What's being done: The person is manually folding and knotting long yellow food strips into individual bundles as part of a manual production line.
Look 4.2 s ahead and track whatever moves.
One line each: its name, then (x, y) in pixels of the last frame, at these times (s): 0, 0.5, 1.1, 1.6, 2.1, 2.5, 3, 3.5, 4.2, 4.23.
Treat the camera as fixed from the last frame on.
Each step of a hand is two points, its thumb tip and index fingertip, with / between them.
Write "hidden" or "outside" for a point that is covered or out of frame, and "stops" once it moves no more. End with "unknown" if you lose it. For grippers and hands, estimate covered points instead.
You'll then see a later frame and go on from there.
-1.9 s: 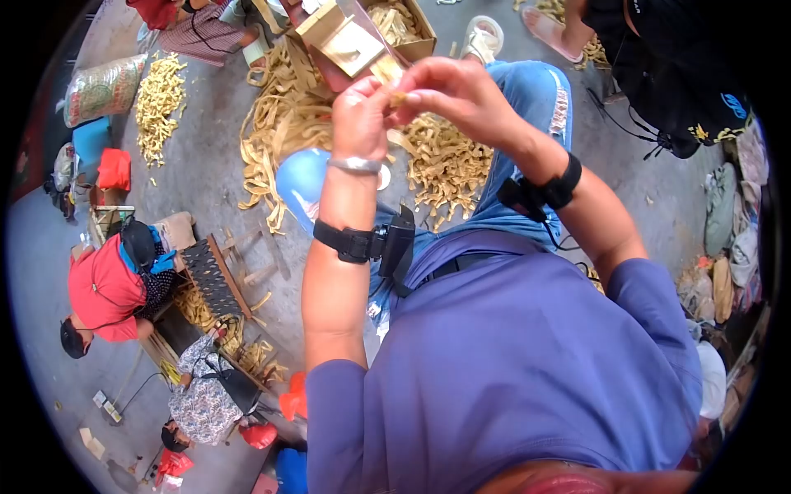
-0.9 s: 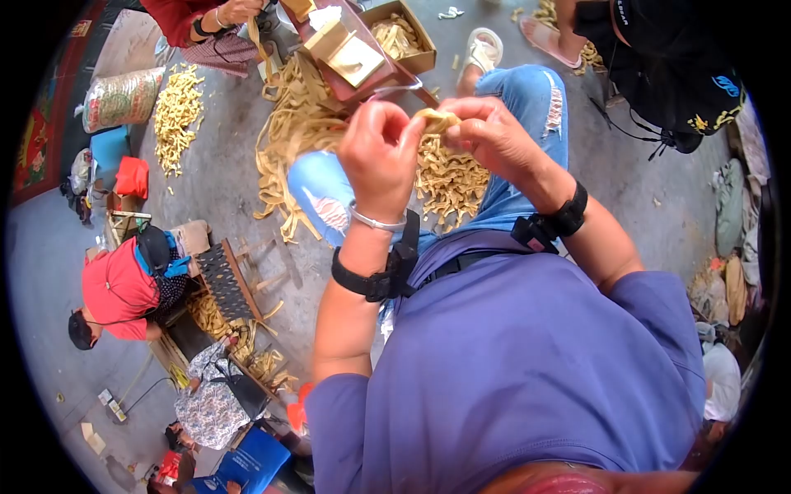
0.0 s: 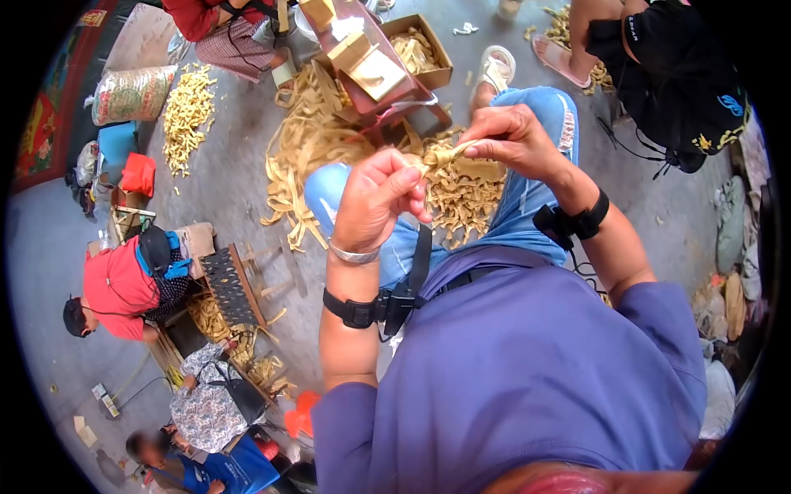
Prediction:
yellow food strip: (441, 156) (431, 148) (413, 125) (381, 73) (372, 61) (419, 73) (450, 128) (464, 146) (458, 160) (461, 161)
left hand: (411, 167)/(410, 179) (417, 156)/(412, 178) (429, 130)/(426, 123) (373, 74)/(376, 78) (367, 71)/(369, 77) (405, 86)/(430, 98) (448, 116)/(469, 131) (470, 153)/(459, 131) (453, 158)/(454, 154) (456, 160)/(457, 155)
right hand: (465, 152)/(459, 143) (452, 148)/(449, 141) (434, 119)/(433, 113) (396, 66)/(395, 60) (383, 51)/(386, 53) (411, 56)/(403, 62) (459, 129)/(456, 123) (480, 149)/(479, 144) (468, 164)/(466, 157) (468, 166)/(467, 160)

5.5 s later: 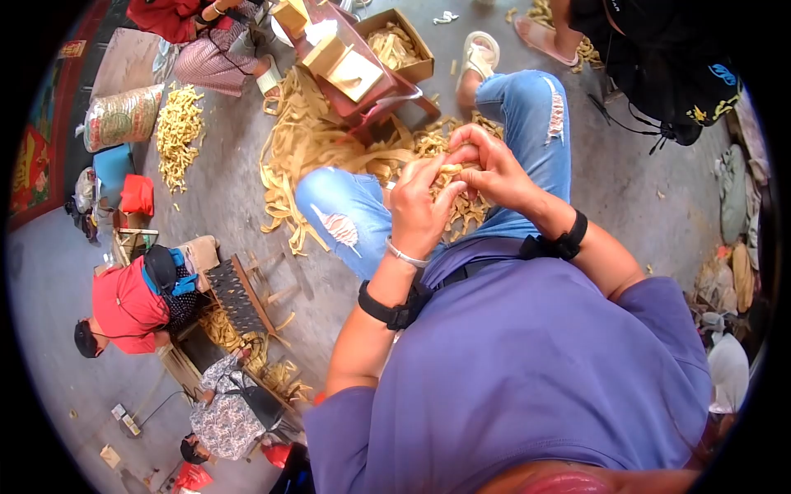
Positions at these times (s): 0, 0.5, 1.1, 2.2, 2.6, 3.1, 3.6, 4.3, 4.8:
yellow food strip: (450, 169) (433, 173) (412, 181) (348, 70) (341, 60) (393, 48) (423, 120) (436, 119) (450, 163)
left hand: (455, 182)/(443, 158) (433, 184)/(421, 181) (414, 192)/(402, 162) (340, 75)/(344, 77) (332, 71)/(338, 72) (392, 110)/(406, 120) (436, 140)/(432, 118) (434, 156)/(435, 145) (440, 166)/(437, 160)
right hand: (456, 177)/(453, 146) (446, 189)/(438, 154) (447, 177)/(449, 169) (361, 61)/(361, 58) (353, 51)/(353, 49) (394, 21)/(380, 27) (448, 129)/(442, 129) (439, 120)/(443, 124) (452, 167)/(456, 158)

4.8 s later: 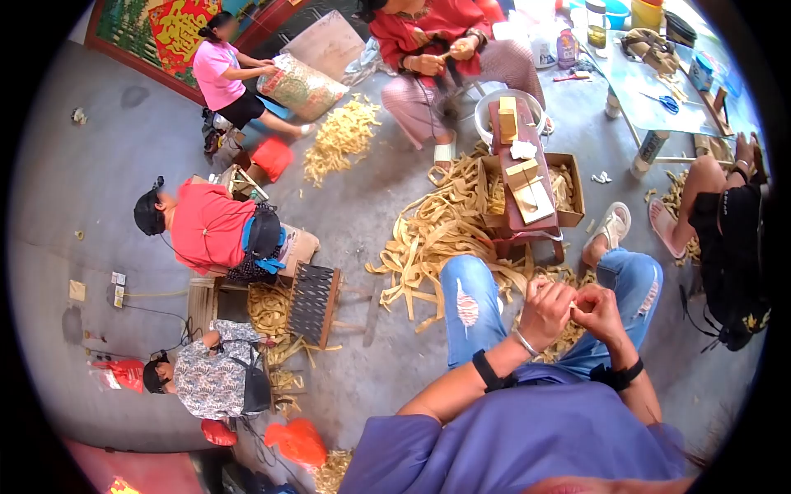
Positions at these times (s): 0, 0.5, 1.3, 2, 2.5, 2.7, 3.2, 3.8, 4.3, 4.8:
yellow food strip: (575, 304) (571, 287) (567, 291) (550, 281) (538, 286) (530, 288) (553, 286) (536, 282) (560, 294) (530, 268)
left hand: (570, 303)/(572, 297) (565, 290)/(564, 278) (560, 292)/(559, 282) (557, 292)/(557, 274) (526, 263)/(543, 273) (545, 281)/(552, 291) (522, 275)/(530, 269) (537, 277)/(538, 277) (566, 305)/(555, 297) (536, 266)/(542, 266)
right hand: (573, 308)/(578, 302) (571, 294)/(578, 271) (565, 311)/(564, 292) (564, 296)/(563, 296) (557, 307)/(556, 307) (554, 303)/(556, 298) (576, 308)/(580, 268) (577, 290)/(574, 274) (561, 290)/(568, 310) (538, 305)/(539, 301)

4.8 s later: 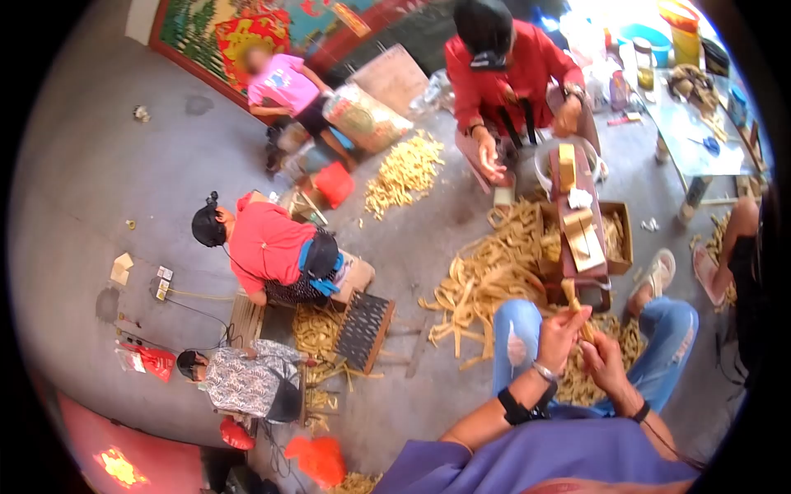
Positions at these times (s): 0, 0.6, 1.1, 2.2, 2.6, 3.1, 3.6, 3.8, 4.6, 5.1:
yellow food strip: (578, 312) (567, 313) (575, 307) (594, 319) (600, 267) (589, 234) (614, 233) (604, 252) (600, 289) (585, 318)
left hand: (584, 311)/(589, 311) (571, 310)/(580, 314) (578, 309)/(584, 301) (589, 318)/(589, 312) (588, 272)/(588, 269) (582, 242)/(581, 244) (574, 246)/(574, 247) (600, 253)/(596, 243) (561, 288)/(556, 282) (589, 326)/(588, 319)
right hand: (582, 348)/(583, 345) (600, 335)/(593, 327) (601, 340)/(597, 333) (610, 321)/(611, 306) (606, 270)/(607, 257) (596, 232)/(596, 230) (612, 237)/(620, 218) (610, 256)/(615, 240) (614, 298)/(612, 290) (587, 317)/(602, 327)

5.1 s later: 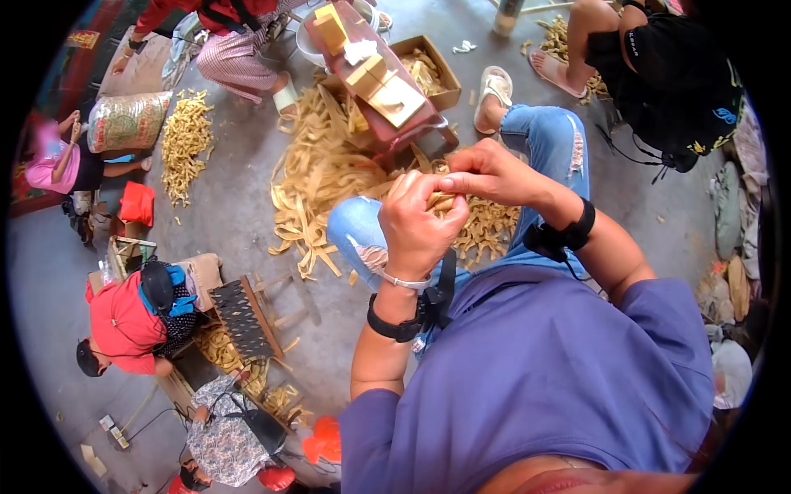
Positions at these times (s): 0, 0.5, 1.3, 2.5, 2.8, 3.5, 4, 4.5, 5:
yellow food strip: (440, 188) (439, 202) (505, 207) (508, 210) (514, 209) (516, 177) (495, 170) (477, 158) (441, 133)
left hand: (452, 194)/(446, 187) (428, 208)/(437, 213) (489, 193)/(491, 202) (511, 188)/(510, 198) (515, 191)/(513, 196) (501, 190)/(488, 173) (473, 180)/(473, 179) (459, 170)/(456, 162) (436, 139)/(429, 131)
right hand: (442, 187)/(471, 186) (470, 168)/(478, 197) (513, 223)/(509, 204) (517, 227)/(530, 214) (527, 222)/(531, 213) (543, 173)/(526, 145) (523, 165)/(505, 143) (497, 160)/(487, 129) (454, 124)/(450, 115)

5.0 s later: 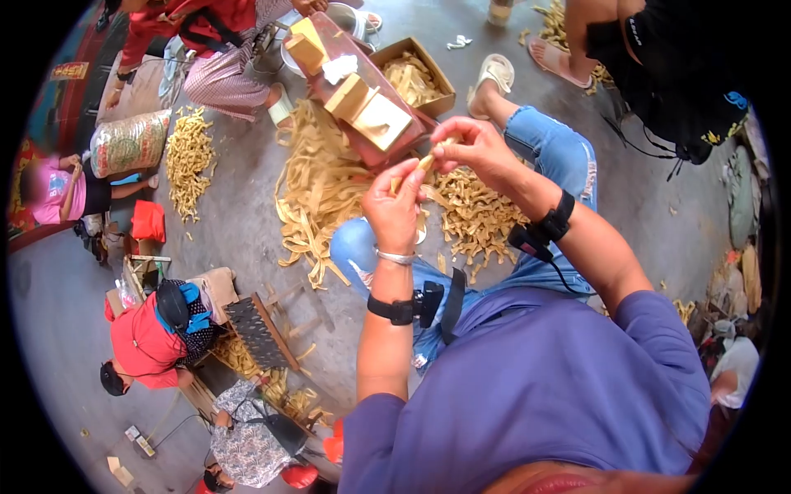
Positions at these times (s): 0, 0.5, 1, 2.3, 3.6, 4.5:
yellow food strip: (424, 163) (374, 116) (368, 108) (439, 218) hidden hidden
left hand: (419, 170)/(412, 160) (374, 120)/(371, 114) (367, 115)/(367, 115) (419, 191)/(419, 186) (332, 284)/(331, 278) (380, 240)/(375, 243)
right hand: (436, 153)/(434, 140) (382, 105)/(382, 105) (377, 99)/(379, 103) (468, 181)/(470, 170) (379, 348)/(379, 334) (385, 204)/(385, 209)

